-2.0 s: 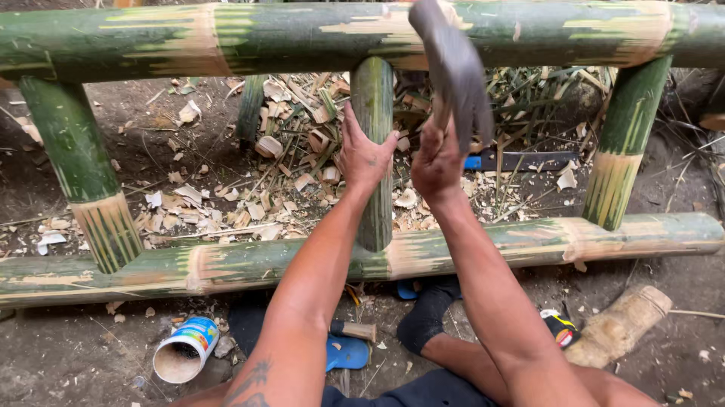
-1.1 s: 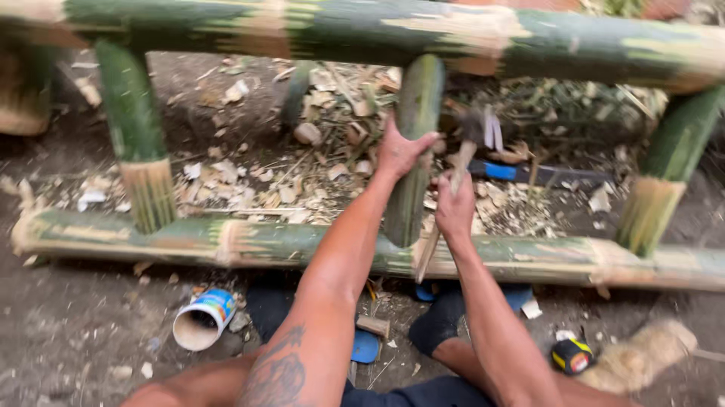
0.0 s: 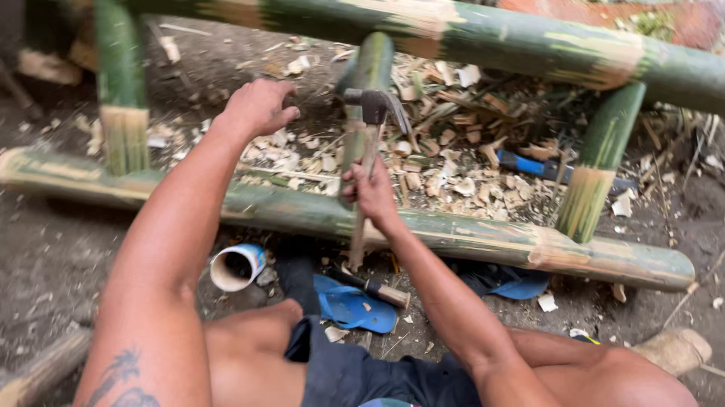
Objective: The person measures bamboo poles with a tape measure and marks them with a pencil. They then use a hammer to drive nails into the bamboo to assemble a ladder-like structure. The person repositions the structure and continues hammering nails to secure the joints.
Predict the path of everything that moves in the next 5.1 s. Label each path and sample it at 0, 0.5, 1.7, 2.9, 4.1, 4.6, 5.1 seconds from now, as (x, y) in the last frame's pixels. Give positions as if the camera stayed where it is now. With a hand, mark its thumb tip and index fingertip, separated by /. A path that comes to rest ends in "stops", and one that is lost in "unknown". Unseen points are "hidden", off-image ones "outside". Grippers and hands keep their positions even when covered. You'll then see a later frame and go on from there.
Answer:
claw hammer with wooden handle: (369, 147) (268, 193) (289, 203) (655, 311) (627, 299) (627, 329) (607, 285)
left hand: (291, 114)/(290, 95) (258, 259)/(261, 256) (235, 242)/(232, 241) (594, 247)/(600, 239) (587, 254)/(594, 244) (530, 259)/(552, 231) (524, 261)/(544, 234)
right hand: (356, 166)/(358, 164) (275, 218)/(287, 220) (300, 229)/(314, 234) (646, 333)/(623, 330) (616, 320)/(613, 319) (626, 322)/(631, 319) (598, 305)/(599, 312)

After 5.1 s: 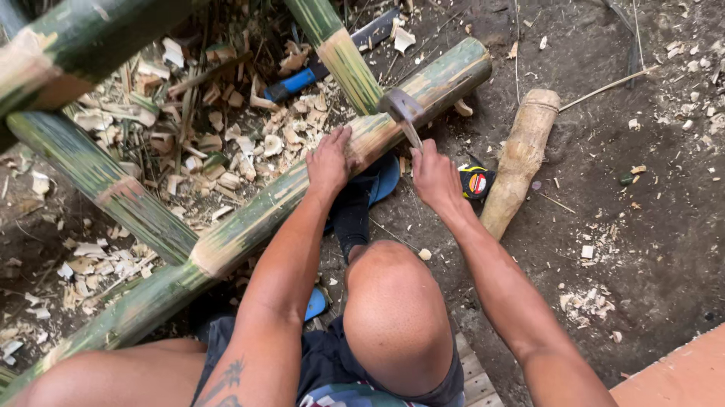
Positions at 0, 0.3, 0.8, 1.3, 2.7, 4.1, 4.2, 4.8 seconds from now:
claw hammer with wooden handle: (410, 130) (412, 107) (104, 272) outside outside outside outside outside
left hand: (353, 163)/(347, 127) (340, 160)/(337, 138) (72, 218)/(47, 194) (147, 371)/(146, 373) (65, 346)/(73, 326) outside outside outside
right hand: (415, 153)/(425, 156) (417, 131)/(428, 134) (161, 249)/(189, 214) outside outside/(13, 376) outside outside outside

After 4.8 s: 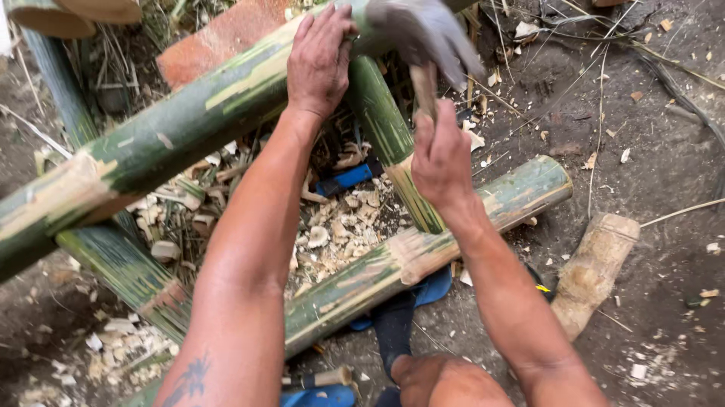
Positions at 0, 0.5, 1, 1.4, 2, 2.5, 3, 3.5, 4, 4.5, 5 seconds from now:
claw hammer with wooden handle: (424, 74) (408, 62) (402, 85) (414, 111) (506, 303) (484, 310) stops
ladder-like green bamboo frame: (153, 292) (153, 292) (153, 292) (153, 292) (153, 292) (153, 292) (153, 292) (153, 292) (172, 282) (138, 336) (148, 334)
left hand: (348, 34)/(352, 25) (328, 46)/outside (330, 48)/(339, 5) (320, 55)/(332, 7) (382, 273)/(391, 250) (291, 375)/(293, 342) outside/(233, 395) outside outside outside outside
right hand: (420, 99)/(418, 111) (412, 103)/(414, 114) (408, 108)/(411, 100) (419, 139)/(425, 145) (500, 318)/(511, 313) outside outside outside/(159, 396) (117, 265)/(137, 244) (94, 342)/(120, 277) (99, 335)/(130, 272)

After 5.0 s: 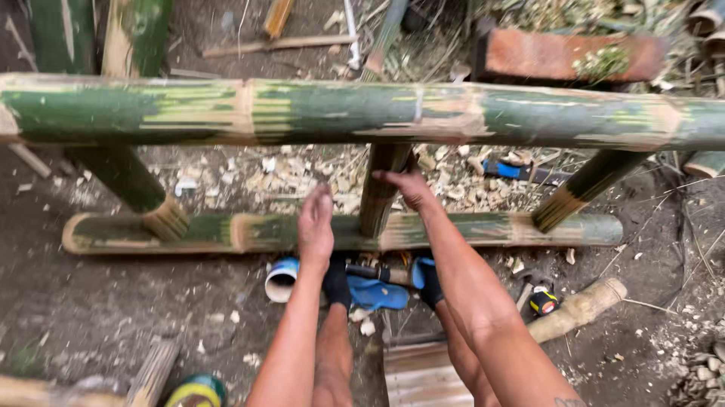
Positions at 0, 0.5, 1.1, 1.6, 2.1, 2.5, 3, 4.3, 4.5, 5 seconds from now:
ladder-like green bamboo frame: (383, 187) (383, 165) (423, 168) (458, 171) (472, 207) (514, 294) (560, 343) (557, 304) stops
left hand: (325, 199)/(324, 187) (388, 227)/(361, 206) (421, 233)/(395, 210) (456, 232)/(433, 207) (442, 250)/(440, 233) (596, 400)/(608, 362) outside/(568, 344) (531, 360)/(510, 276) (532, 359)/(513, 276) (543, 367)/(518, 280)
right hand: (380, 170)/(396, 144) (381, 135)/(390, 121) (424, 132)/(430, 119) (463, 133)/(463, 125) (486, 211)/(508, 178) (498, 322)/(507, 306) outside/(618, 370) (630, 363)/(629, 279) (629, 360)/(630, 276) (645, 370)/(639, 279)

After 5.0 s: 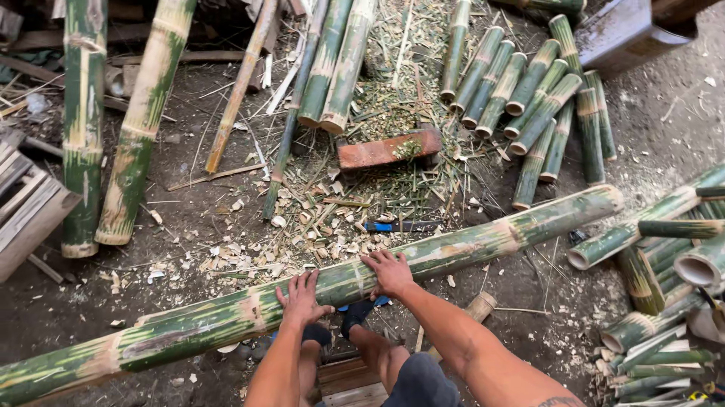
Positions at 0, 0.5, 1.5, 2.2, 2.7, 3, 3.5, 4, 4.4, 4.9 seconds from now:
ladder-like green bamboo frame: (346, 280) (347, 283) (396, 279) (456, 277) (465, 240) (458, 194) (461, 149) (477, 112) (498, 83) (517, 41)
left hand: (334, 314)/(317, 270) (337, 312)/(316, 277) (364, 272)/(359, 293) (410, 279)/(388, 294) (424, 240)/(400, 257) (419, 197)/(396, 220) (419, 152)/(394, 178) (430, 121)/(420, 151) (466, 76)/(446, 81) (479, 38)/(458, 73)
right hand: (375, 301)/(363, 256) (376, 306)/(369, 264) (447, 287)/(424, 275) (527, 283)/(478, 265) (539, 223)/(492, 212) (520, 176)/(476, 179) (533, 123)/(482, 136) (549, 74)/(500, 89) (558, 43)/(516, 63) outside/(544, 6)

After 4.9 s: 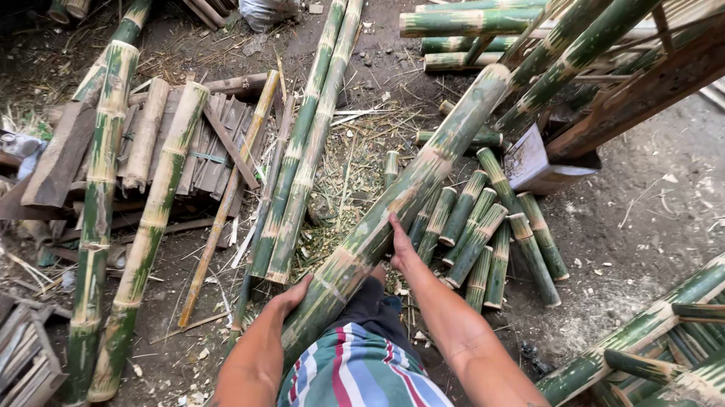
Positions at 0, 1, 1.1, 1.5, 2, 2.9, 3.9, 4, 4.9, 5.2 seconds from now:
ladder-like green bamboo frame: (351, 262) (338, 161) (331, 163) (329, 139) (326, 124) (333, 49) outside outside outside outside
left hand: (312, 270)/(314, 285) (302, 174)/(308, 194) (299, 173)/(305, 194) (295, 155)/(302, 178) (296, 140)/(306, 165) (310, 56)/(311, 80) outside outside outside outside
right hand: (393, 213)/(380, 223) (361, 122)/(352, 137) (358, 121)/(349, 138) (349, 100)/(342, 117) (343, 85)/(335, 102) (345, 15)/(338, 37) outside outside outside outside

